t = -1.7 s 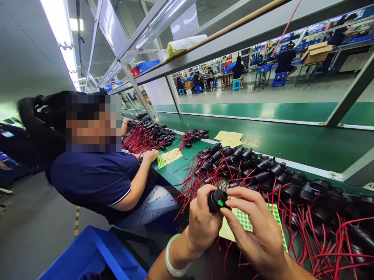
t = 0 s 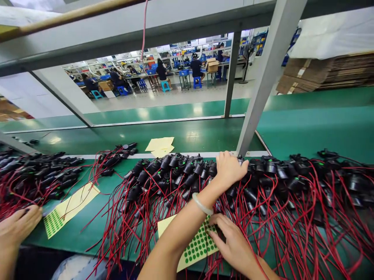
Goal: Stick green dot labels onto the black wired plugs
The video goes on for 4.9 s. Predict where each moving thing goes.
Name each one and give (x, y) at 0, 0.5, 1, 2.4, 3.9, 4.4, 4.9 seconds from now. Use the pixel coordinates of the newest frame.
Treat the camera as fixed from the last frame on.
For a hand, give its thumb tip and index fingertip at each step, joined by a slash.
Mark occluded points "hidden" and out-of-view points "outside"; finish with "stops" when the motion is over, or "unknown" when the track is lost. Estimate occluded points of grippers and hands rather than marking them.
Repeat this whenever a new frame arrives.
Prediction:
yellow sheet of green dot labels: (191, 243) (192, 236) (191, 235) (186, 241) hidden hidden (169, 249)
black plug with red wires: hidden hidden hidden (91, 187) (90, 167) (95, 177) (38, 211)
left hand: (248, 161)/(235, 163) (203, 188)/(199, 187) (170, 271)/(172, 278) (180, 273)/(185, 275) (112, 167)/(110, 165) (111, 179)/(108, 176) (96, 196)/(85, 187)
right hand: (213, 230)/(209, 229) (223, 233)/(220, 233) (184, 252)/(182, 255) (188, 269)/(187, 271) unknown

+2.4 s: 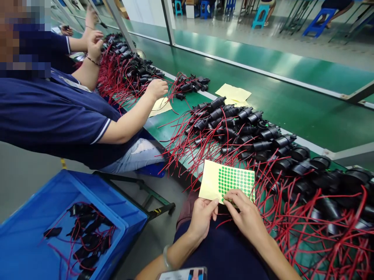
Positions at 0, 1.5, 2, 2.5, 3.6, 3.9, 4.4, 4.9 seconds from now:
yellow sheet of green dot labels: (228, 184) hidden hidden (233, 182) (239, 216) stops
black plug with red wires: (181, 96) (179, 79) (177, 92) (190, 86) (230, 183) (222, 178) (225, 176) (229, 182)
green dot label: hidden hidden hidden hidden (235, 182) (229, 178) (225, 173) (232, 179)
left hand: (220, 198)/(220, 201) (188, 91)/(186, 88) (182, 101)/(180, 98) (196, 102)/(192, 88) (223, 177)/(232, 161) (221, 177)/(228, 159) (230, 182)/(231, 159) (225, 181)/(236, 164)

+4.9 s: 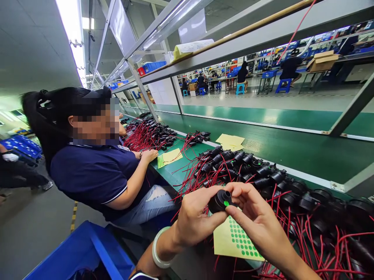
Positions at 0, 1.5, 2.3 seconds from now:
black plug with red wires: (220, 201) (225, 150) (216, 151)
left hand: (225, 209)/(227, 192) (227, 152)/(223, 148) (230, 244)/(229, 247)

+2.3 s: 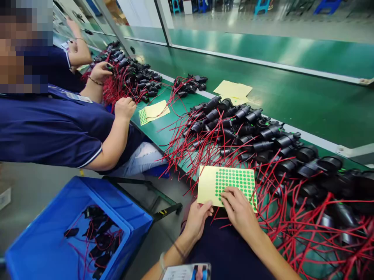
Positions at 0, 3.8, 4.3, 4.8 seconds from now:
black plug with red wires: (200, 80) (197, 70) (193, 31) (144, 188)
left hand: (214, 201)/(212, 200) (210, 81)/(206, 78) (198, 61)/(200, 48) (186, 170)/(185, 154)

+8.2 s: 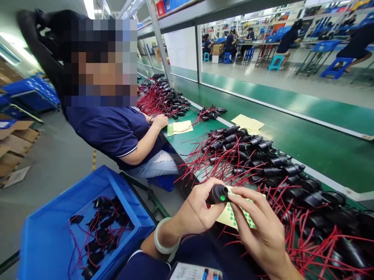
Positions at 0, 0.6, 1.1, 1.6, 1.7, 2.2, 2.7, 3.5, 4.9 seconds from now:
black plug with red wires: (217, 194) (217, 192) (202, 171) (225, 132) (224, 132) (230, 131) (230, 131) (230, 131) hidden
green dot label: (222, 198) (222, 195) (205, 171) hidden hidden hidden hidden hidden hidden
left hand: (223, 203)/(227, 196) (221, 200)/(225, 194) (209, 174)/(206, 165) (223, 136)/(220, 133) (223, 137)/(220, 132) (204, 201)/(201, 208) (225, 215)/(223, 213) (225, 216)/(223, 212) (222, 120)/(219, 118)
right hand: (236, 208)/(227, 198) (232, 205)/(223, 198) (242, 201)/(238, 193) (243, 208)/(239, 201) (243, 208)/(239, 201) (239, 208)/(236, 207) (232, 211)/(228, 210) (229, 211)/(227, 212) unknown

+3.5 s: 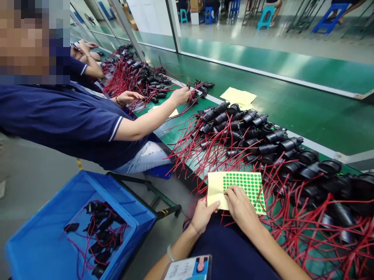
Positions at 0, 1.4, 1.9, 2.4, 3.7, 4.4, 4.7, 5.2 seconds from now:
yellow sheet of green dot labels: (236, 192) hidden hidden hidden (245, 203) stops
black plug with red wires: (200, 91) (203, 86) (204, 80) (217, 104) (226, 181) (224, 187) stops
green dot label: hidden hidden hidden hidden (242, 189) (236, 191) (232, 189) (229, 187)
left hand: (223, 201)/(220, 196) (209, 97)/(206, 95) (208, 84)/(206, 83) (208, 125)/(207, 107) (222, 187)/(222, 169) (222, 191)/(220, 175) stops

